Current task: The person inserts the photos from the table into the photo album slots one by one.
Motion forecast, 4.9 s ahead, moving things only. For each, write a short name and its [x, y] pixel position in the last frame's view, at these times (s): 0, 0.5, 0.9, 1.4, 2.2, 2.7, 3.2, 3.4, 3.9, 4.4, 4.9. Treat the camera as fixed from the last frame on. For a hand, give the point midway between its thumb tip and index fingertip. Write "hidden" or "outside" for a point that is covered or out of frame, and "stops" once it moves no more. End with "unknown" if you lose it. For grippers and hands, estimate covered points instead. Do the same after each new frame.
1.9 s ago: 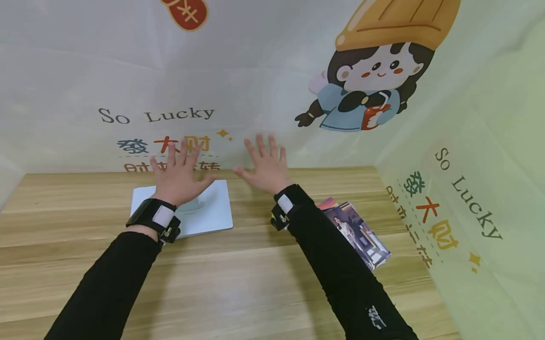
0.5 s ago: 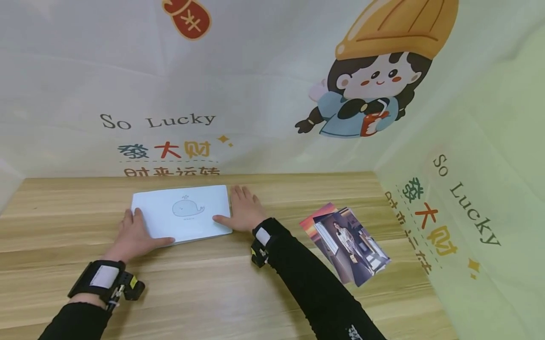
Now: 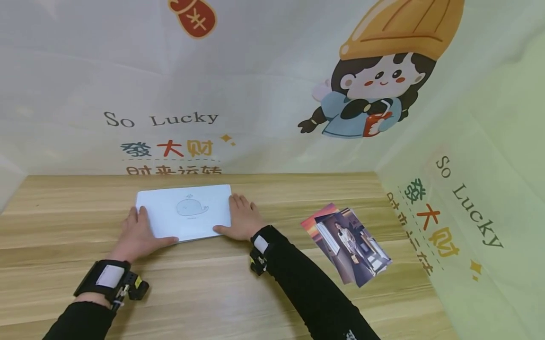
light blue whale photo album: [185, 213] [207, 212] [227, 214] [235, 213] [231, 209] [229, 214] [197, 212] [191, 215] [184, 218] [184, 221] [186, 222]
left hand: [163, 219] [183, 218] [199, 221] [204, 222] [217, 210] [186, 192] [146, 195] [122, 196] [108, 211] [152, 220] [156, 224]
right hand: [221, 207] [242, 208] [257, 211] [263, 204] [238, 172] [190, 192] [194, 228] [197, 229] [201, 229] [213, 229] [290, 206]

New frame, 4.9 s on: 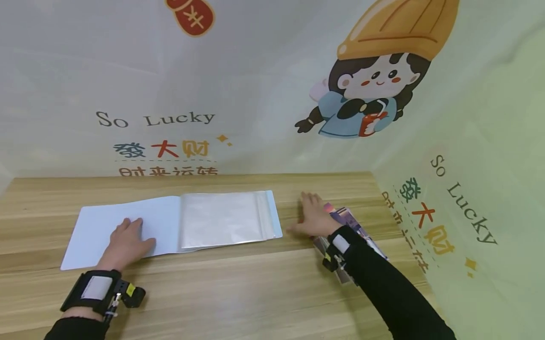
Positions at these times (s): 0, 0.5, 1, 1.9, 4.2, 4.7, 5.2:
photo of person in white shirt indoors: [352, 244] [348, 245] [348, 244] [292, 203] hidden hidden [159, 219]
left hand: [150, 226] [151, 228] [152, 229] [153, 215] unknown
right hand: [287, 206] [333, 223] [336, 220] [285, 178] [238, 218] stops

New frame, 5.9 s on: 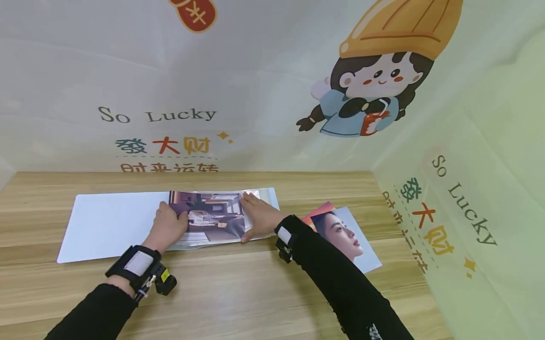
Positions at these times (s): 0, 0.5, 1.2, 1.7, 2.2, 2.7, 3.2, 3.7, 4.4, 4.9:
light blue whale photo album: [186, 220] [186, 220] [184, 220] [187, 215] [190, 215] [187, 216] [184, 217] [182, 220] [194, 220] [201, 219]
photo of person in white shirt indoors: [207, 217] [223, 218] [221, 221] [222, 205] hidden hidden hidden hidden hidden hidden
left hand: [175, 207] [190, 216] [188, 216] [209, 220] [193, 202] [167, 195] [142, 175] unknown
right hand: [237, 215] [237, 215] [231, 229] [229, 216] [200, 182] [186, 206] [169, 217] [192, 223] [230, 216] [312, 207]

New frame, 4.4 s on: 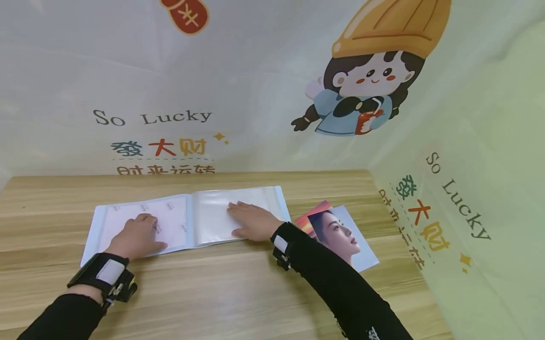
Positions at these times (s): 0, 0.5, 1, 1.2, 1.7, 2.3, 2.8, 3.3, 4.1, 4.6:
close-up photo of woman's face: [343, 240] [342, 242] [344, 245] [343, 246] [329, 239] [310, 208] [277, 180] [237, 198] [224, 207] [216, 210]
right hand: [227, 217] [309, 207] [321, 222] [320, 222] [321, 206] [300, 178] [282, 158] [251, 177] [241, 185] [236, 190]

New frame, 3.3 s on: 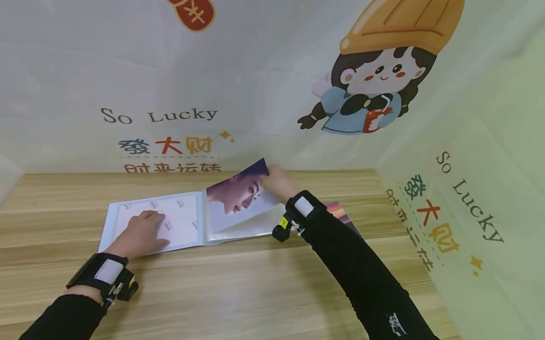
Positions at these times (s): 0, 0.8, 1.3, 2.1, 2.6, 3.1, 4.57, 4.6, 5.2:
close-up photo of woman's face: [243, 196] [229, 206] [221, 209] [219, 210] [209, 213] [198, 216] [157, 221] stops
right hand: [257, 176] [246, 184] [241, 188] [250, 183] [241, 187] [231, 191] [192, 209] [192, 210] [222, 193]

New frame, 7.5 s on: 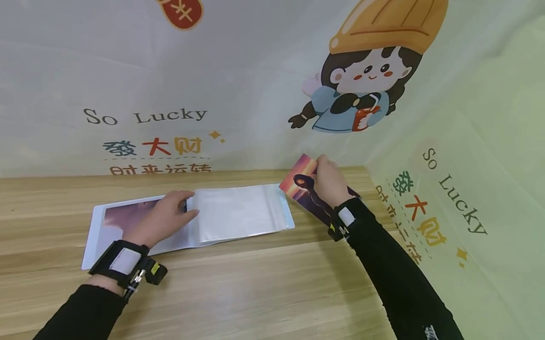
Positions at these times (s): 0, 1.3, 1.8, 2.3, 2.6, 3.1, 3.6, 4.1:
photo of woman at sunset: [318, 193] [154, 200] [154, 208] [154, 217] [154, 215] [157, 217] [178, 215] [199, 214]
left hand: [195, 199] [134, 193] unknown
right hand: [304, 171] [243, 214] [249, 215] unknown

